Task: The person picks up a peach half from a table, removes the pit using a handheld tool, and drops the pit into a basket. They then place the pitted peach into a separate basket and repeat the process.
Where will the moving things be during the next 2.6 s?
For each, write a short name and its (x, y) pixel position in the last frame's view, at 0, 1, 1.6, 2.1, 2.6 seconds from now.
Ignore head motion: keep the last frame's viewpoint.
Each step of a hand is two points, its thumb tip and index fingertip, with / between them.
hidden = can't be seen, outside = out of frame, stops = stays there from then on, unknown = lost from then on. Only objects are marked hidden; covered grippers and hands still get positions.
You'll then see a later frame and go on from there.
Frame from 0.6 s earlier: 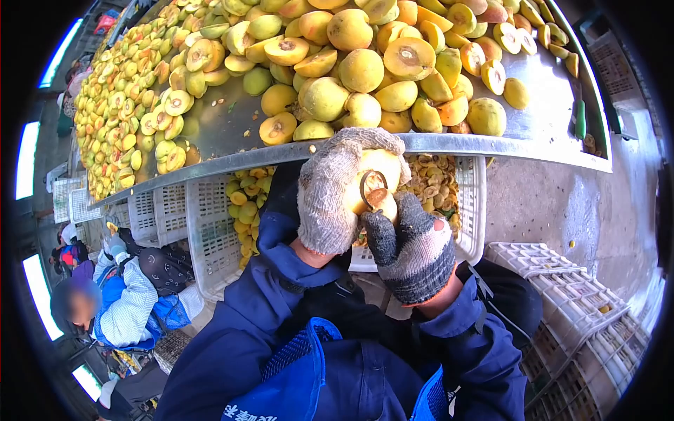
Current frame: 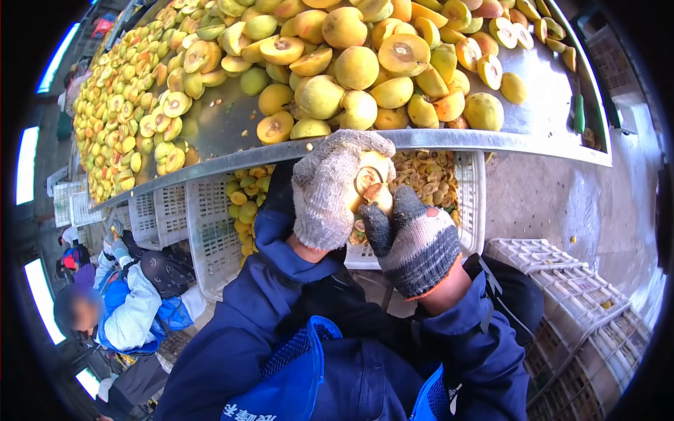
yellow peach half: (371, 179) (380, 173) (375, 197) (371, 219) (392, 215)
metal loop pitting tool: (376, 193) (382, 188) hidden hidden (380, 262)
brown peach pit: (372, 189) (380, 177) hidden hidden (371, 256)
left hand: (378, 173)/(386, 157) (375, 166)/(388, 145) (399, 155)/(401, 165) (399, 225)/(404, 219) (386, 174)/(425, 205)
right hand: (368, 215)/(386, 208) (384, 224)/(372, 210) (385, 225)/(369, 216) (386, 263)/(381, 263) (386, 277)/(386, 300)

